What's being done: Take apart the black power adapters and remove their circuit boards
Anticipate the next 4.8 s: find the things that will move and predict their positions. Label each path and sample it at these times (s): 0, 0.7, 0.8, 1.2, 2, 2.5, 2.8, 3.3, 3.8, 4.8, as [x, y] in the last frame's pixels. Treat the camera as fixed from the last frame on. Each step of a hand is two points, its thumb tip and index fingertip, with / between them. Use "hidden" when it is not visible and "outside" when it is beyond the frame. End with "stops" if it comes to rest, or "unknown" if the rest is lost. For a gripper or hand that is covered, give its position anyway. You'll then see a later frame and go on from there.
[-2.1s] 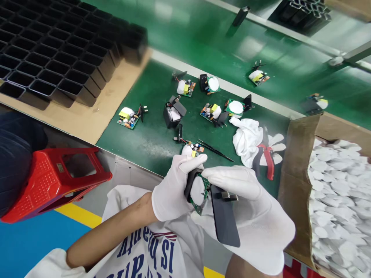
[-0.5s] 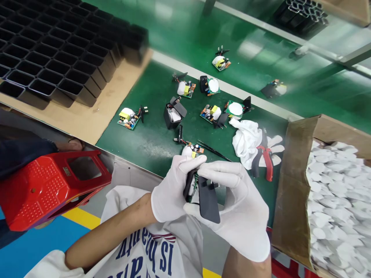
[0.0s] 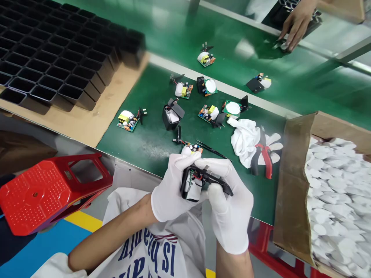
black adapter housing: [189, 184] [190, 183] [191, 184] [193, 188] [164, 160] [181, 131] [206, 90] hidden hidden hidden
circuit board with black plug cover: [200, 184] [200, 184] [201, 185] [204, 197] [239, 176] [246, 172] stops
circuit board with black plug cover: [260, 83] [260, 83] [260, 83] [260, 83] [260, 83] [209, 30] [211, 19] hidden hidden hidden
left hand: [209, 193]/[200, 156] [209, 193]/[200, 156] [209, 194]/[201, 157] [208, 196]/[207, 161] [175, 162]/[173, 140] unknown
right hand: [205, 181]/[197, 166] [178, 197]/[199, 165] [178, 199]/[200, 166] [186, 197]/[199, 174] [241, 158]/[246, 147] [205, 51]/[207, 48] [205, 44]/[210, 47] unknown

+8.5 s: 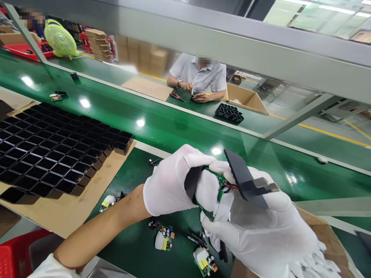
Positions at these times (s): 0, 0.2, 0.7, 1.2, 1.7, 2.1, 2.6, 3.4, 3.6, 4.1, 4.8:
circuit board with black plug cover: [211, 191] [210, 190] [210, 190] [210, 190] [209, 190] [209, 190] [210, 190] [223, 200] [219, 198] [214, 193] [206, 182]
left hand: [219, 188]/[217, 165] [218, 187]/[219, 165] [217, 185]/[221, 166] [215, 184]/[219, 166] [215, 184]/[218, 166] [215, 182]/[215, 166] [214, 180]/[215, 164] [215, 184]/[218, 168] [213, 180]/[217, 168] [214, 182]/[215, 168] [221, 191]/[215, 167]
right hand: [201, 223]/[254, 190] [201, 228]/[255, 192] [197, 220]/[254, 187] [198, 219]/[256, 187] [197, 213]/[245, 181] [197, 210]/[236, 183] [196, 210]/[236, 185] [205, 224]/[250, 193] [202, 221]/[244, 197] [203, 219]/[251, 191] [189, 201]/[213, 170]

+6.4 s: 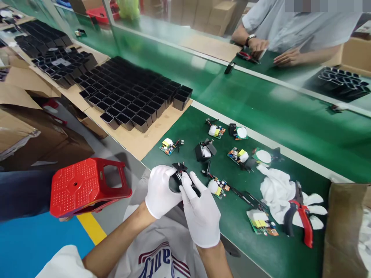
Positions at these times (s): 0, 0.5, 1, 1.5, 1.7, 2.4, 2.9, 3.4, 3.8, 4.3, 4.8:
black adapter housing: [176, 182] [179, 181] [181, 180] [181, 184] [180, 184] [176, 203] [179, 185] [179, 186] [180, 186] [177, 182] [179, 182]
circuit board with black plug cover: [181, 174] [184, 174] [187, 174] [186, 181] [184, 182] [183, 201] [186, 182] [185, 180] [185, 180] [183, 175] [184, 175]
left hand: [180, 182]/[178, 173] [183, 133]/[185, 125] [190, 186]/[189, 178] [175, 184]/[184, 171] [176, 184]/[183, 170] [179, 222]/[183, 192] [182, 189]/[181, 175] [185, 184]/[182, 173] [184, 182]/[182, 176] [181, 178]/[179, 169] [181, 179]/[179, 168]

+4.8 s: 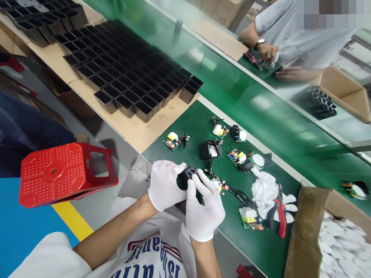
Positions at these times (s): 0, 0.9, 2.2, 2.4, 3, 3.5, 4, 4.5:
black adapter housing: [184, 179] [182, 178] [182, 180] [183, 179] [185, 181] [213, 188] [208, 178] [189, 182]
circuit board with black plug cover: [190, 173] [188, 170] [188, 172] [189, 172] [191, 173] [205, 174] [224, 176] [198, 182]
left hand: [185, 176]/[184, 165] [186, 176]/[182, 164] [183, 176]/[182, 164] [182, 178]/[181, 164] [182, 175]/[183, 165] [183, 192]/[174, 173] [166, 178]/[163, 167] [188, 181]/[193, 163]
right hand: [191, 179]/[192, 174] [189, 176]/[190, 172] [185, 178]/[186, 175] [185, 178]/[186, 175] [186, 177]/[186, 174] [192, 188]/[204, 175] [200, 181]/[215, 174] [195, 181]/[216, 169]

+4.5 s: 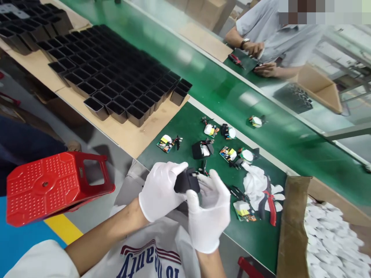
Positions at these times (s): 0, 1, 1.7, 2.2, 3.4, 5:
black adapter housing: [185, 182] [268, 131] [243, 116] stops
circuit board with black plug cover: [193, 181] [276, 128] [250, 112] stops
circuit board with black plug cover: [228, 131] hidden [240, 129] [192, 173] [175, 166] [175, 166]
black power adapter with loose cover: [203, 149] [203, 149] [203, 149] [203, 149] [200, 153] [247, 250]
left hand: [183, 181]/[186, 164] [284, 136]/[280, 130] [234, 134]/[231, 125] [203, 177]/[191, 175] [212, 162]/[203, 140] outside/[276, 249]
right hand: [190, 181]/[208, 168] [341, 169]/[321, 166] [235, 132]/[240, 128] [214, 173]/[191, 161] unknown

